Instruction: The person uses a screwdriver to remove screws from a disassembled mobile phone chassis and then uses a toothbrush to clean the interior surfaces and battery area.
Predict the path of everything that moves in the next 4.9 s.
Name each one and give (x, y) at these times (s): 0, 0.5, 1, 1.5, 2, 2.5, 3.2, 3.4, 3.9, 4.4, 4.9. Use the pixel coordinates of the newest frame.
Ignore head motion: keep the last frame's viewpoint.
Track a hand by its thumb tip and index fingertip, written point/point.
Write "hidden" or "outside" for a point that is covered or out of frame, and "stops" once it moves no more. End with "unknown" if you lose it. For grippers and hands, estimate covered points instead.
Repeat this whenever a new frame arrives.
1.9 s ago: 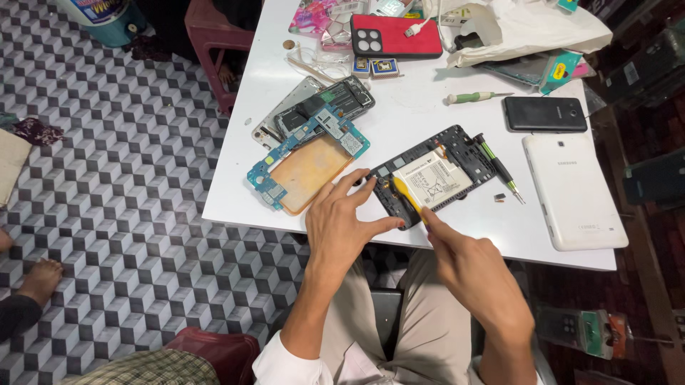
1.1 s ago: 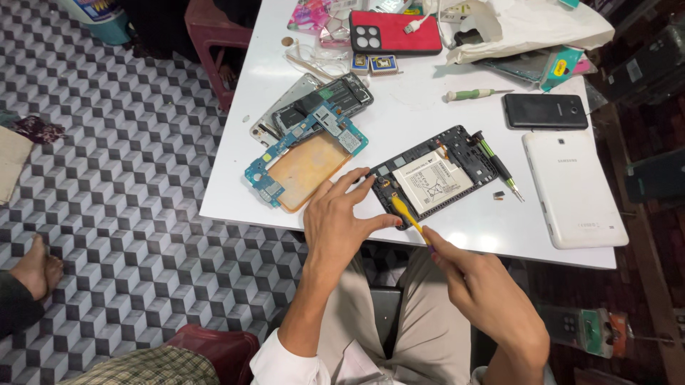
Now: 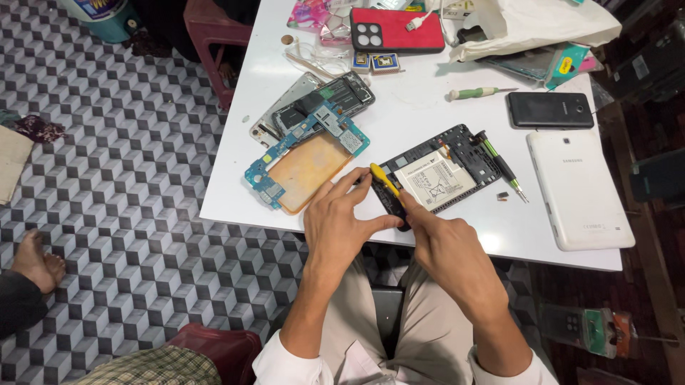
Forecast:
yellow toothbrush with purple grip: (406, 203) (423, 219) (423, 217) (432, 233) (434, 242) (438, 241) (433, 235) (446, 246) (438, 245) (430, 239) (434, 255)
right hand: (417, 226)/(406, 192) (438, 247)/(428, 212) (435, 246)/(428, 213) (445, 264)/(436, 226) (447, 266)/(438, 229) (453, 273)/(443, 237) (450, 269)/(441, 232) (465, 272)/(451, 237) (452, 266)/(448, 240) (440, 266)/(437, 238) (445, 270)/(439, 246)

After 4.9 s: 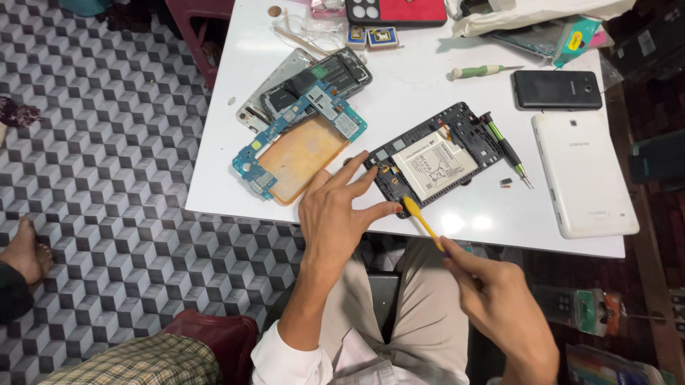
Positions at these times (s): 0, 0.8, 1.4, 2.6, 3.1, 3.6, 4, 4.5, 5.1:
yellow toothbrush with purple grip: (439, 245) (432, 249) (426, 249) (413, 237) (492, 256) (449, 231) (453, 230) (466, 226) (538, 147)
left hand: (397, 208)/(373, 168) (354, 193)/(376, 167) (352, 198)/(375, 170) (352, 198)/(375, 169) (383, 207)/(374, 173) (384, 208)/(372, 177) (385, 210)/(372, 176) (374, 198)/(373, 174) (370, 195)/(370, 173)
right hand: (450, 261)/(444, 235) (441, 266)/(436, 239) (432, 264)/(426, 236) (424, 257)/(420, 229) (457, 255)/(468, 258) (426, 222)/(433, 200) (426, 221)/(433, 200) (433, 225)/(446, 196) (507, 163)/(530, 148)

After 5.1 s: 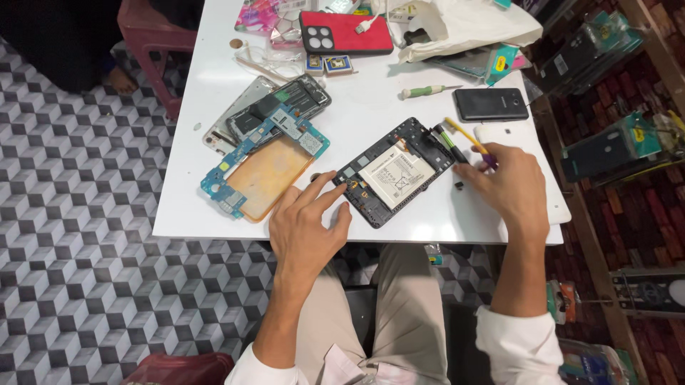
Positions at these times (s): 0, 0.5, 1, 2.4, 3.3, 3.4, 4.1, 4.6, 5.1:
yellow toothbrush with purple grip: (485, 153) (488, 208) (418, 239) (403, 261) (399, 263) (399, 263) (432, 222) (402, 248) (430, 245)
black and green screwdriver: (454, 150) (461, 202) (417, 219) (395, 236) (390, 237) (390, 239) (420, 197) (413, 244) (426, 231)
right hand: (461, 169)/(478, 155) (446, 200)/(445, 194) (395, 212)/(398, 210) (387, 222)/(387, 220) (386, 223)/(381, 219) (386, 225)/(382, 222) (403, 198)/(400, 204) (379, 232)/(380, 223) (400, 224)/(392, 214)

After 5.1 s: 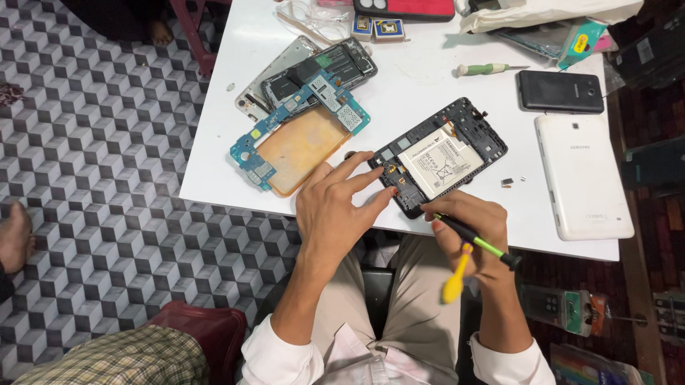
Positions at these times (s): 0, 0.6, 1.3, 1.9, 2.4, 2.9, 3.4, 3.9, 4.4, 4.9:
yellow toothbrush with purple grip: (468, 249) (464, 230) (457, 224) (418, 280) (521, 146) (426, 226) (411, 234) (449, 258) (447, 252) (446, 246)
black and green screwdriver: (469, 235) (464, 202) (460, 200) (426, 269) (516, 142) (517, 150) stops
left hand: (388, 190)/(380, 169) (389, 192)/(380, 169) (390, 191)/(380, 169) (391, 192)/(381, 169) (390, 193)/(380, 172) (357, 192)/(379, 168) (398, 187)/(378, 172) stops
right hand: (436, 222)/(429, 209) (435, 204)/(439, 200) (427, 202)/(430, 201) (410, 251)/(414, 232) (496, 149)/(532, 162) (437, 247)/(425, 222) (419, 255)/(416, 227) (450, 272)/(449, 246) (466, 272)/(452, 241) (455, 265)/(450, 240)

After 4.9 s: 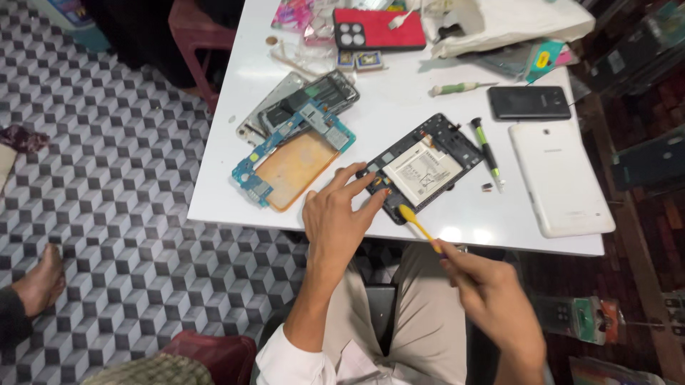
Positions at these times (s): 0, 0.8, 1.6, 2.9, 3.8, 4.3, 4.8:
yellow toothbrush with purple grip: (438, 248) (435, 244) (437, 252) (441, 248) (418, 264) (416, 265) (420, 248)
black device chassis with white battery: (421, 168) (421, 168) (421, 168) (392, 165) stops
left hand: (385, 193)/(371, 174) (383, 191)/(372, 173) (379, 192)/(369, 173) (404, 225)/(380, 197) (402, 220)/(384, 188) stops
right hand: (448, 265)/(441, 242) (441, 255)/(432, 232) (450, 268)/(442, 247) (438, 260)/(446, 230) (412, 278)/(420, 239) (409, 281)/(420, 239) (411, 265)/(420, 224)

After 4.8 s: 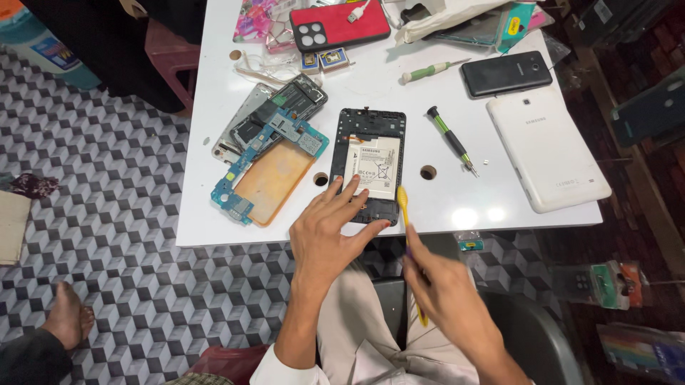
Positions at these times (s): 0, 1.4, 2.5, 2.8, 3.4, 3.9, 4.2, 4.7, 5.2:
yellow toothbrush with purple grip: (410, 248) (413, 241) (422, 255) (420, 241) (426, 267) (420, 262) (417, 260) (412, 262) (413, 250)
right hand: (403, 267)/(407, 223) (412, 262)/(414, 226) (418, 274)/(417, 232) (423, 257)/(417, 222) (423, 278)/(418, 238) (421, 276)/(416, 236) (418, 276)/(417, 238) (414, 280)/(409, 234) (410, 267)/(410, 224)

